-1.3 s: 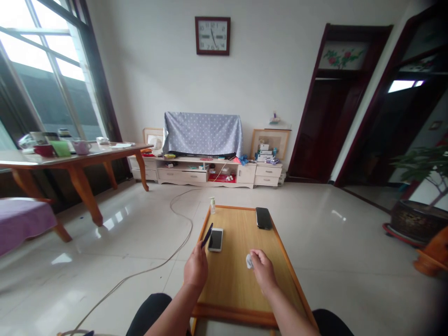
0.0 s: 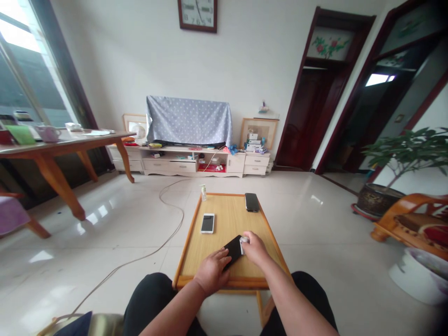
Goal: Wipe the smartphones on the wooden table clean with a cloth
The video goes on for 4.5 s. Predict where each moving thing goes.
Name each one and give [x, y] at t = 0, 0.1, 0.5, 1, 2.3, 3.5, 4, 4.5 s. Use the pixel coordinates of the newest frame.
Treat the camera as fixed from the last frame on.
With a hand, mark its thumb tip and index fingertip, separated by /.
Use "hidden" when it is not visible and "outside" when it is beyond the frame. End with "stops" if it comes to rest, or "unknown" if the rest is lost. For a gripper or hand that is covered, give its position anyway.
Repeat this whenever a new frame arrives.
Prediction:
small grey cloth: [243, 244] [241, 246] [239, 246] [242, 247] [231, 244] [245, 248] [249, 246] [239, 242]
left hand: [226, 273]/[234, 260] [227, 274]/[233, 259] [226, 268]/[220, 250] [228, 271]/[222, 253] [225, 268]/[218, 245] [224, 274]/[218, 251] stops
right hand: [244, 243]/[242, 235] [246, 243]/[244, 236] [239, 252]/[234, 247] [239, 256]/[237, 247] [228, 251]/[223, 244] [238, 259]/[236, 250] [240, 256]/[239, 248] [234, 251]/[228, 246]

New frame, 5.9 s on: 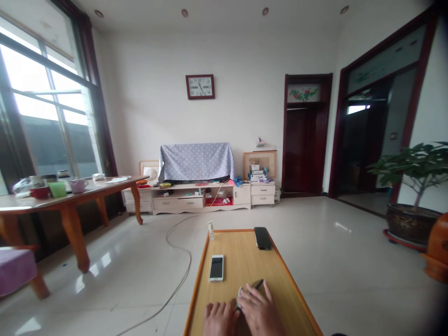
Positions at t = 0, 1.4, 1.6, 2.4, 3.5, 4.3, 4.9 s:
blue-purple smartphone: [247, 299] [237, 287] [237, 289] [244, 292] [243, 296] [245, 294] [243, 298]
small grey cloth: [241, 294] [249, 288] [249, 291] [251, 286] [246, 294] [233, 295] [257, 282]
left hand: [233, 310]/[236, 303] [226, 295]/[228, 298] [225, 294]/[226, 293] [242, 307]/[233, 300] [237, 319]/[229, 294] [234, 315]/[227, 290] [237, 322]/[232, 298]
right hand: [244, 308]/[236, 302] [251, 287]/[250, 290] [256, 286]/[254, 283] [254, 290]/[249, 290] [246, 306]/[241, 296] [234, 301]/[227, 296] [255, 290]/[253, 282]

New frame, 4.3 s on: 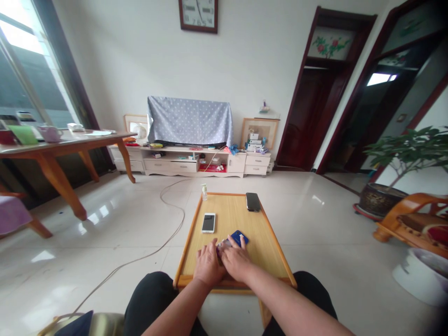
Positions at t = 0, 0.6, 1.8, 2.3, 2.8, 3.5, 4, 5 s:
blue-purple smartphone: [233, 245] [231, 248] [234, 246] [233, 249] [238, 251] [245, 254] [252, 239] [244, 234]
small grey cloth: [223, 245] [245, 237] [240, 244] [240, 234] [249, 240] [261, 249] [243, 273] [248, 259]
left hand: [222, 260]/[217, 241] [225, 265]/[221, 247] [228, 263]/[223, 246] [228, 263]/[224, 247] [232, 264]/[228, 254] [234, 266]/[236, 258] [238, 256]/[242, 254] [240, 250]/[237, 262]
right hand: [223, 250]/[217, 246] [243, 243]/[241, 236] [240, 252]/[234, 245] [238, 240]/[234, 234] [253, 243]/[249, 245] [262, 237]/[263, 242] [241, 257]/[238, 261] [245, 251]/[241, 254]

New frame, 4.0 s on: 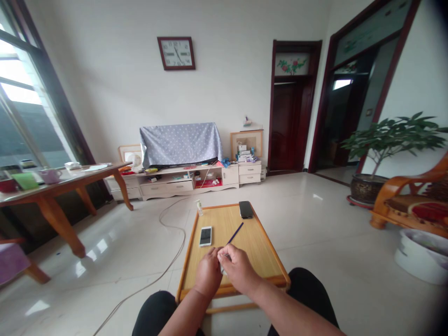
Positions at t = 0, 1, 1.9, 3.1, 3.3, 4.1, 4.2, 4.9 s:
blue-purple smartphone: [232, 239] [225, 236] [235, 223] [245, 208] stops
small grey cloth: [223, 265] [228, 254] [241, 244] hidden hidden hidden hidden hidden
left hand: [222, 255]/[227, 254] [221, 248]/[221, 259] [236, 219]/[240, 231] [246, 203]/[242, 203] [246, 203]/[242, 202] [245, 200]/[242, 200] stops
right hand: [221, 253]/[220, 257] [225, 248]/[223, 252] [242, 225]/[241, 234] [252, 204]/[251, 208] stops

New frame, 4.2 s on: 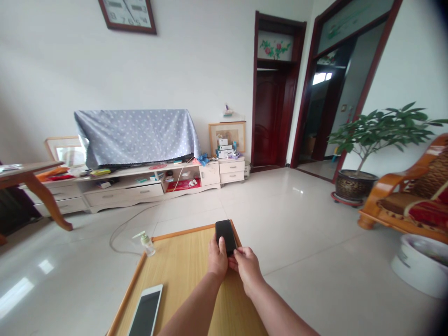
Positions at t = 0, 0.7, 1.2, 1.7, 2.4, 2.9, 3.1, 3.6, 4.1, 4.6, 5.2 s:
white smartphone: [146, 313] [146, 313] [151, 310] outside outside outside outside outside outside outside outside
left hand: [221, 239]/[216, 234] [217, 242]/[212, 239] [160, 324]/[137, 308] outside outside outside outside outside outside outside unknown
right hand: [233, 249]/[236, 250] [235, 251]/[237, 255] outside outside outside outside unknown

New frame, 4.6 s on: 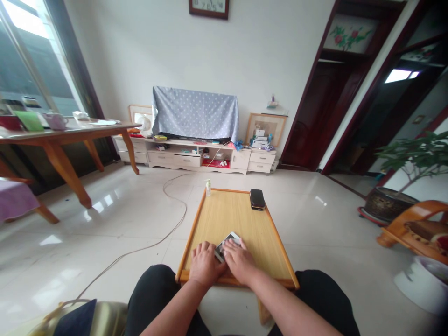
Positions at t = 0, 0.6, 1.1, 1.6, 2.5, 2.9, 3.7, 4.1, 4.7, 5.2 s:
white smartphone: [227, 246] [227, 248] [228, 247] [233, 246] [250, 251] [248, 252] [259, 241] [240, 254] [229, 257] [252, 268]
small grey cloth: [232, 242] [237, 234] [234, 252] [240, 248] [260, 280] [288, 267] [289, 268] [261, 306] [245, 324] [276, 295]
left hand: [223, 260]/[217, 252] [227, 260]/[218, 252] [228, 258]/[217, 254] [238, 258]/[226, 258] [266, 299]/[258, 275] [253, 300]/[248, 260] [237, 251]/[230, 225] [227, 232]/[224, 221] [254, 265]/[212, 219] [264, 285]/[244, 236]
right hand: [227, 252]/[221, 246] [233, 245]/[232, 233] [238, 251]/[235, 250] [239, 245]/[238, 250] [269, 269]/[268, 271] [301, 267]/[289, 265] [303, 265]/[289, 266] [276, 306]/[257, 298] [245, 329]/[245, 315] [281, 291]/[276, 294]

